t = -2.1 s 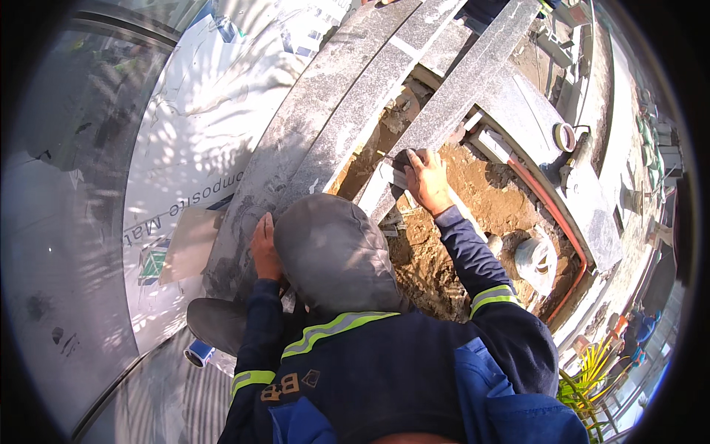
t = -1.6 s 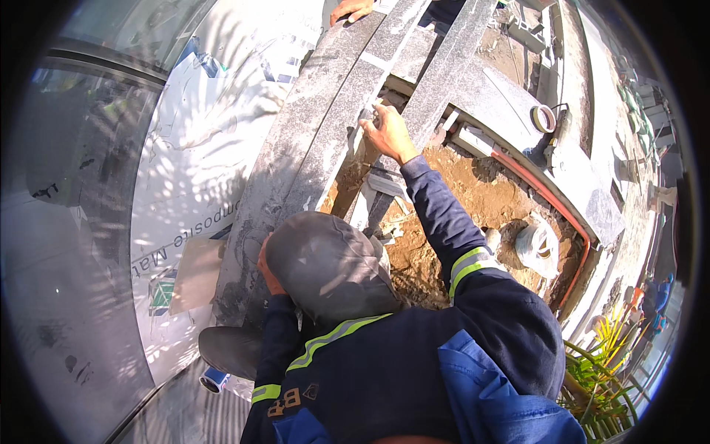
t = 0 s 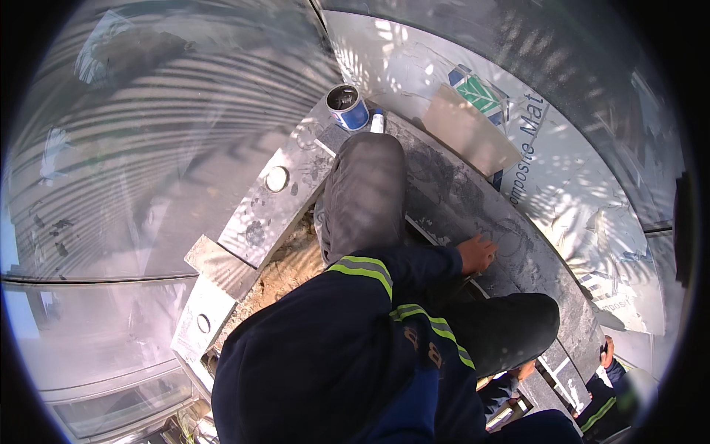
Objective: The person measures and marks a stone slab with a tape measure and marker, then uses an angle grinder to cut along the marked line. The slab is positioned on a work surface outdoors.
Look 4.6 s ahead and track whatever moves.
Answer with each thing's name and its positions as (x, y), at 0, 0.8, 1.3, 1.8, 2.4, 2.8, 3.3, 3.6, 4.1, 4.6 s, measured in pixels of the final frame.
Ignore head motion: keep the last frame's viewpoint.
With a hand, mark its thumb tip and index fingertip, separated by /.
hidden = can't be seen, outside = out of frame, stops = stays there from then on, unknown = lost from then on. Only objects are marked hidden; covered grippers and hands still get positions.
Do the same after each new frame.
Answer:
long gray stone slab with white tape marks: (558, 366) (558, 366) (558, 366) (558, 366) (558, 366) (558, 366) (555, 332) (565, 330) (564, 323) (561, 326)
left hand: (484, 264)/(490, 257) (419, 227)/(446, 204) (482, 268)/(512, 257) (502, 288)/(536, 275) (505, 286)/(538, 274) (509, 287)/(541, 276) (512, 299)/(535, 292) (521, 296)/(541, 288) stops
right hand: (523, 354)/(529, 353) (509, 311)/(504, 314) (514, 344)/(512, 344) (496, 386)/(495, 390) (540, 340)/(544, 341) (549, 331)/(550, 330) (541, 352)/(540, 354) (554, 361)/(556, 365) (542, 325)/(549, 333) (536, 334)/(542, 344)

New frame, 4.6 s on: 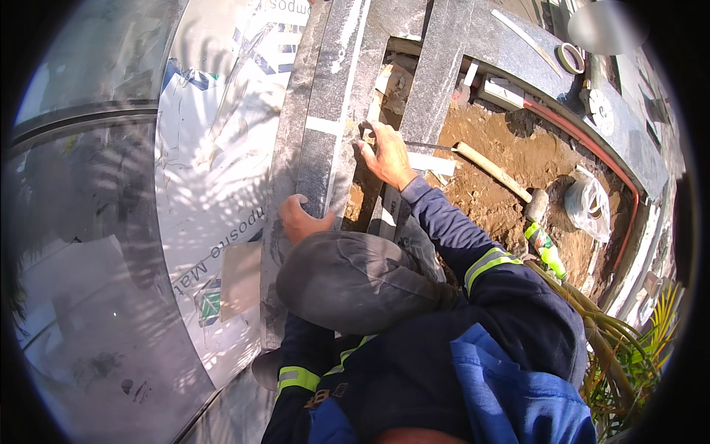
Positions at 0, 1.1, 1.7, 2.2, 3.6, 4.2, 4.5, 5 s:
angle grinder: (596, 98) (596, 98) (601, 118) (540, 121) (172, 347) (193, 307) (200, 317) (204, 315)
long gray stone slab with white tape marks: (321, 138) (345, 147) stops
left hand: (326, 210)/(303, 200) (309, 219)/(287, 207) (256, 263)/(243, 257) (370, 154)/(350, 81) outside/(122, 400) (159, 423)/(129, 360) outside/(134, 415) (175, 442)/(131, 384)
right hand: (359, 147)/(367, 122) (598, 79)/(610, 86) (592, 88)/(593, 90) (578, 44)/(541, 25) (250, 285)/(194, 278) outside/(492, 3) (437, 7)/(454, 18) (452, 15)/(468, 25)

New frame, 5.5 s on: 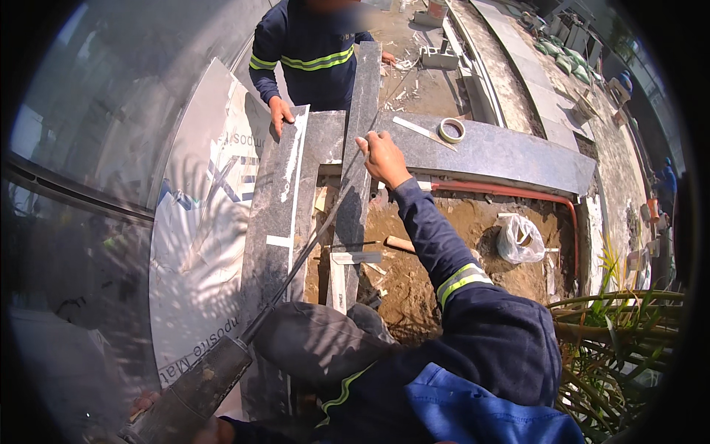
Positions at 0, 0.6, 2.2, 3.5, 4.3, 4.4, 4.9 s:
angle grinder: (193, 396) (196, 381) (256, 292) (236, 305) (239, 322) (236, 321) (197, 377)
left hand: outside/(122, 409) (168, 441)/(138, 379) (271, 323)/(217, 272) (225, 361)/(192, 299) (233, 374)/(191, 316) (229, 376)/(190, 317) (167, 434)/(150, 363)
right hand: (357, 141)/(370, 145) (366, 105)/(375, 107) (384, 117)/(389, 111) (404, 115)/(399, 106) (395, 137)/(393, 131) (397, 135)/(396, 129) (370, 146)/(364, 130)

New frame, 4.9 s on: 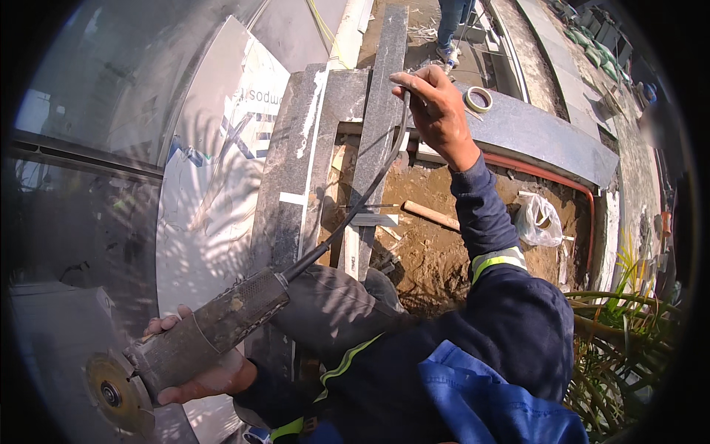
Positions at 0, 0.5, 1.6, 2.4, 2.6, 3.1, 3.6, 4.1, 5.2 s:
angle grinder: (196, 341) (253, 223) (299, 164) (285, 212) stops
left hand: (163, 402)/(148, 325) (257, 230)/(243, 215) (217, 262)/(216, 253) (289, 225)/(277, 228) (290, 225)/(279, 229) (291, 227)/(280, 230) (291, 226)/(280, 229) (293, 227)/(282, 231) (277, 219)/(281, 226)
right hand: (397, 101)/(392, 83) (317, 260)/(306, 207) (327, 207)/(330, 184) (320, 233)/(318, 205) (320, 233)/(317, 204) (322, 233)/(319, 208) (322, 234)/(321, 210) (324, 234)/(324, 212) (323, 234)/(326, 218)

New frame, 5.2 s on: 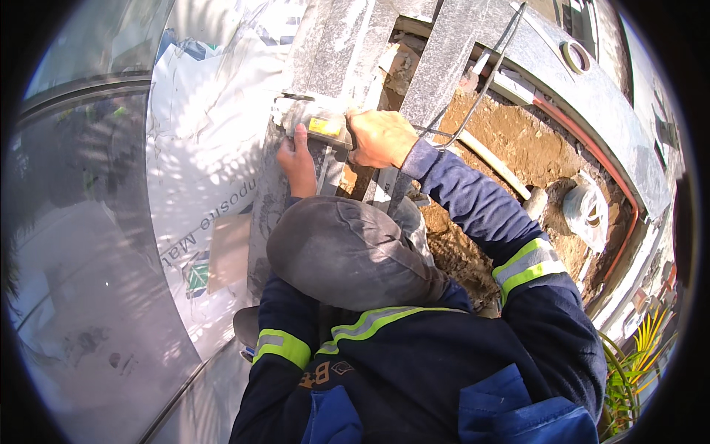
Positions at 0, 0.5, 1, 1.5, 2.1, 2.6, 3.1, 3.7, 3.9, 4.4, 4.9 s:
left hand: (299, 126)/(303, 133) (301, 125)/(303, 132) (299, 122)/(299, 137) (308, 129)/(305, 140) (310, 128)/(308, 134) (304, 124)/(307, 134) (311, 127)/(313, 132) (302, 122)/(308, 136) (304, 124)/(309, 134) (314, 128)/(314, 132) (306, 126)/(295, 133)
right hand: (358, 156)/(364, 135) (362, 157)/(367, 135) (358, 153)/(362, 128) (370, 156)/(373, 135) (378, 154)/(376, 136) (366, 153)/(370, 131) (373, 160)/(379, 133) (364, 149)/(368, 128) (369, 153)/(372, 132) (383, 155)/(382, 138) (372, 149)/(371, 132)

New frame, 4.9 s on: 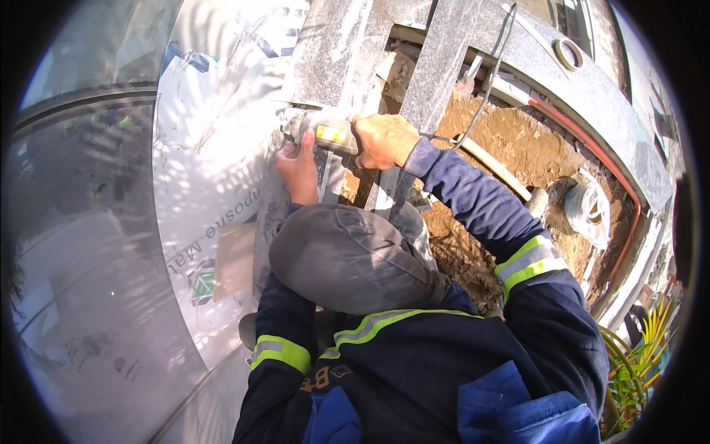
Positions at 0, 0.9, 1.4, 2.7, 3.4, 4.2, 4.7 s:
angle grinder: (318, 129) (328, 132) (324, 127) (334, 133) (334, 133) (345, 137) (349, 139)
left hand: (309, 135)/(298, 142) (356, 146)/(360, 132) (350, 145)/(353, 133) (364, 151)/(368, 134) (363, 150)/(368, 132) (378, 153)/(385, 137) (382, 158)/(390, 138)
right hand: (372, 155)/(371, 139) (380, 163)/(381, 140) (379, 158)/(376, 142) (386, 167)/(390, 147) (385, 166)/(386, 143) (396, 174)/(400, 147) (400, 175)/(404, 146)

